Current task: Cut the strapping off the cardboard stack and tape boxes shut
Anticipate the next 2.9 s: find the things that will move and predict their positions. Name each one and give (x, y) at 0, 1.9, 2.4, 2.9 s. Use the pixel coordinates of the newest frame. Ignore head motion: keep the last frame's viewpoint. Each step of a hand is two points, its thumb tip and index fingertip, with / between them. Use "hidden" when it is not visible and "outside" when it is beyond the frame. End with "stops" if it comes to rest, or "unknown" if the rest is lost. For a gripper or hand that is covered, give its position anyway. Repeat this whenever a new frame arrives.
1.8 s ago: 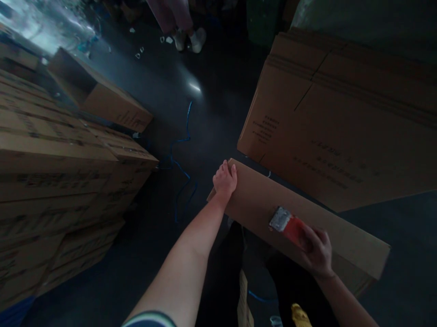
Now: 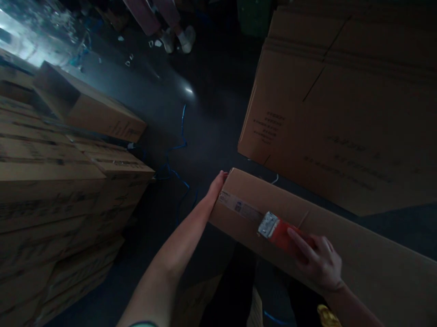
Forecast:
long brown cardboard box: (321, 250) (330, 257) (289, 286) (248, 278)
red tape dispenser: (281, 233) hidden hidden outside
left hand: (222, 173)/(224, 169) (287, 202)/(279, 183) (270, 291)/(231, 290) outside/(227, 307)

